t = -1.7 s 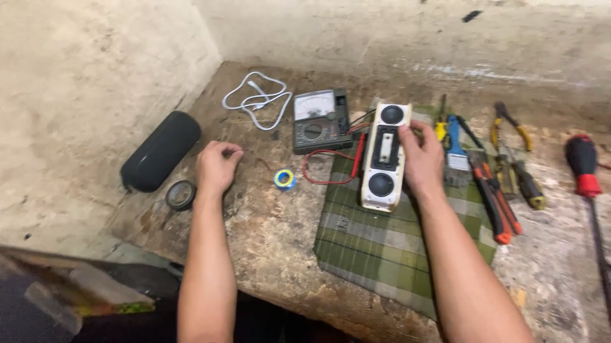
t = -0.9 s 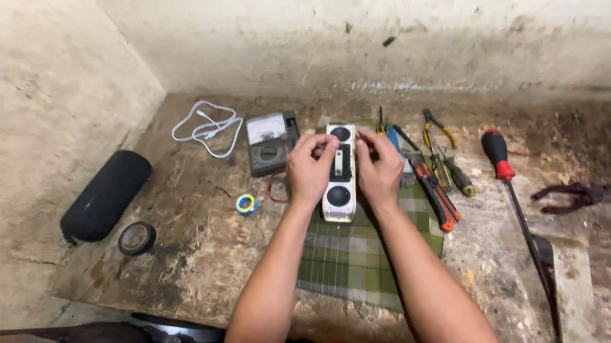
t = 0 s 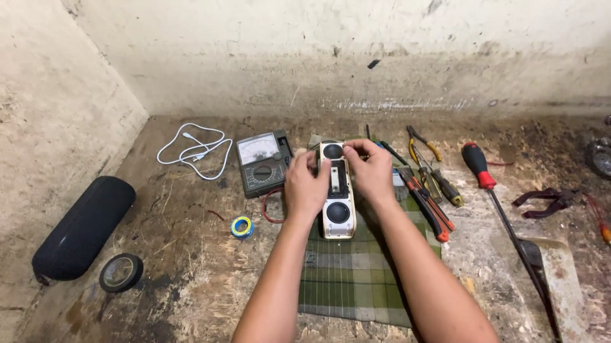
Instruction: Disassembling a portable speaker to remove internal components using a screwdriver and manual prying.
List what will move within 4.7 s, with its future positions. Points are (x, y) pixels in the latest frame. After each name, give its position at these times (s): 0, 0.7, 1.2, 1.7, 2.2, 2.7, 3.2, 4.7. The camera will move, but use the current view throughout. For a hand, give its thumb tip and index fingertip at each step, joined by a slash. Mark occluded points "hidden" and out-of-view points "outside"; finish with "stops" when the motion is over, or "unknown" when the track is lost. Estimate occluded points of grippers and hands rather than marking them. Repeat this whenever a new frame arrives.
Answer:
white portable speaker body with two black drivers: (336, 188) (326, 166) (326, 164) (327, 164) (328, 164) (327, 164) stops
yellow and black screwdriver: (368, 135) (368, 135) (368, 135) (368, 135) (368, 135) (368, 135) (368, 135) (389, 126)
left hand: (328, 160)/(316, 157) (314, 152)/(296, 130) (319, 154)/(298, 130) (322, 154)/(300, 129) (323, 154)/(302, 130) (323, 154)/(302, 130) (324, 156)/(295, 135) (326, 162)/(300, 135)
right hand: (347, 149)/(345, 146) (337, 134)/(336, 128) (335, 139)/(331, 135) (335, 139)/(332, 137) (334, 140)/(337, 139) (336, 140)/(335, 134) (426, 151)/(423, 149) (386, 132)/(390, 120)

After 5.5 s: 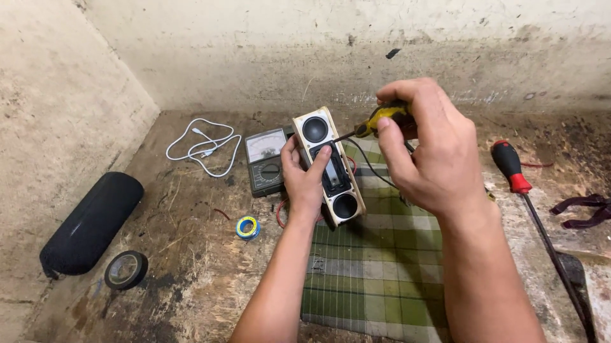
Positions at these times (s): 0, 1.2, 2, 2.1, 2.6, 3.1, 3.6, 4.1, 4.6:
white portable speaker body with two black drivers: (328, 169) (320, 168) (321, 169) (321, 169) (337, 182) (337, 182) (341, 186) (346, 189) (346, 189)
yellow and black screwdriver: (374, 124) (361, 163) (365, 158) (376, 139) (364, 169) (362, 165) (391, 135) (409, 138) (381, 148)
left hand: (327, 149)/(300, 136) (314, 148)/(292, 144) (315, 150)/(292, 146) (310, 146)/(292, 145) (332, 153)/(313, 153) (332, 153)/(313, 153) (330, 155)/(318, 158) (318, 160)/(325, 148) (328, 162)/(332, 153)
right hand: (386, 116)/(386, 97) (367, 151)/(361, 139) (370, 141)/(362, 132) (389, 120)/(384, 113) (365, 158)/(361, 149) (364, 152)/(360, 140) (408, 111)/(406, 102) (427, 116)/(424, 104) (387, 128)/(385, 119)

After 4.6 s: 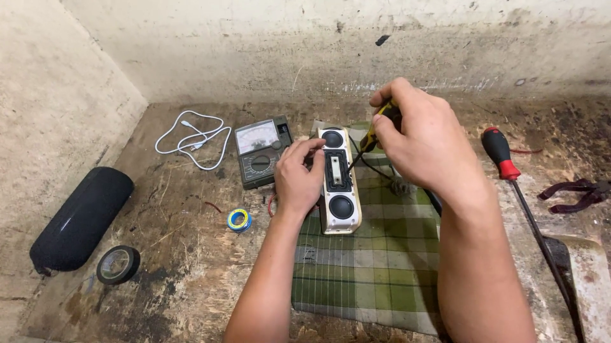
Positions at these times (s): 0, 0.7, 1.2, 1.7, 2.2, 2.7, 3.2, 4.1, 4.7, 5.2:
white portable speaker body with two black drivers: (337, 178) (338, 177) (339, 177) (341, 179) (340, 177) (361, 190) (366, 200) (366, 200) (366, 200) (367, 205)
yellow and black screwdriver: (370, 136) (372, 135) (374, 135) (418, 120) (412, 72) (375, 160) (404, 89) (407, 82) (408, 92) (425, 112)
left hand: (319, 152)/(323, 143) (337, 167)/(345, 162) (342, 168)/(346, 163) (358, 171)/(352, 168) (317, 143)/(319, 144) (332, 156)/(338, 159) (323, 129)/(326, 129) (344, 134)/(343, 125) (353, 139)/(350, 127) (386, 163)/(391, 142)
right hand: (376, 115)/(375, 106) (380, 114)/(378, 107) (384, 114)/(380, 103) (438, 100)/(431, 87) (421, 83)/(451, 60) (401, 165)/(398, 166) (420, 76)/(431, 65) (430, 65)/(435, 50) (419, 82)/(424, 67) (429, 96)/(439, 80)

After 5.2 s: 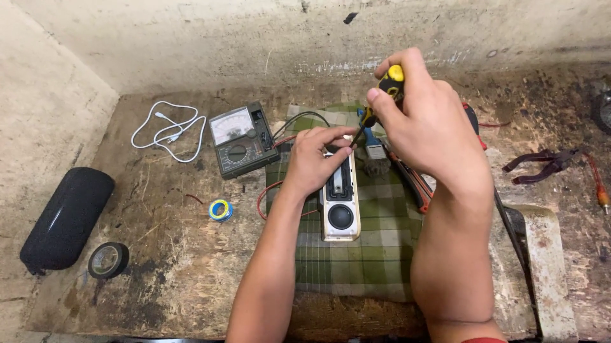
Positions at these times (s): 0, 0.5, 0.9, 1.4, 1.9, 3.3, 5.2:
yellow and black screwdriver: (374, 108) (364, 109) (361, 110) (361, 111) (365, 113) (364, 128) (391, 113)
left hand: (352, 151)/(355, 130) (346, 154)/(350, 134) (343, 155)/(349, 135) (354, 149)/(349, 143) (355, 150)/(351, 142) (358, 147)/(356, 140) (361, 149)/(364, 143)
right hand: (375, 92)/(386, 75) (361, 95)/(371, 85) (355, 96)/(366, 88) (345, 101)/(381, 90) (352, 108)/(374, 91) (371, 113)/(366, 100) (386, 88)/(395, 83)

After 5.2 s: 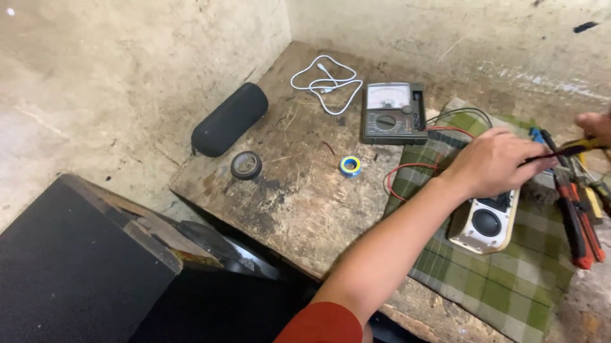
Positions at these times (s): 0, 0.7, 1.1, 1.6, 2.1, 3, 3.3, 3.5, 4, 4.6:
yellow and black screwdriver: (569, 149) (546, 153) (556, 153) (547, 152) (566, 153) (563, 149) (563, 150) (557, 146) (554, 149) (560, 149)
left hand: (551, 165)/(547, 161) (554, 160)/(539, 161) (560, 163)/(538, 164) (553, 155)/(523, 164) (545, 163)/(535, 163) (551, 161)/(539, 160) (547, 163)/(536, 160) stops
right hand: (580, 118)/(597, 116) (584, 123)/(591, 121) (594, 122)/(587, 111) (572, 126)/(579, 106) (609, 126)/(604, 122) (586, 116)/(602, 116) (602, 114)/(603, 112) (572, 126)/(584, 112) (568, 125)/(580, 117) (566, 121)/(592, 112)

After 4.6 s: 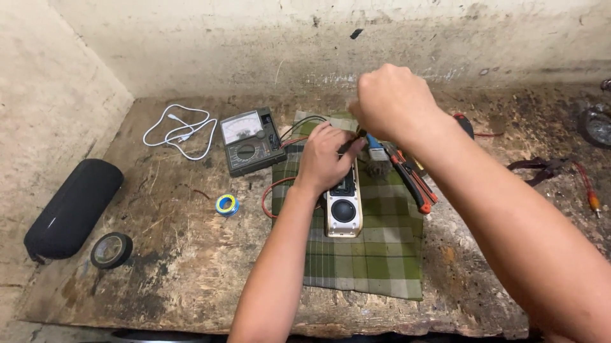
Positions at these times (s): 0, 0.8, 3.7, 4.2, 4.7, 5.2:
yellow and black screwdriver: (359, 132) (356, 133) (363, 111) stops
left hand: (363, 141)/(354, 147) (365, 145)/(357, 141) (361, 138)/(357, 134) stops

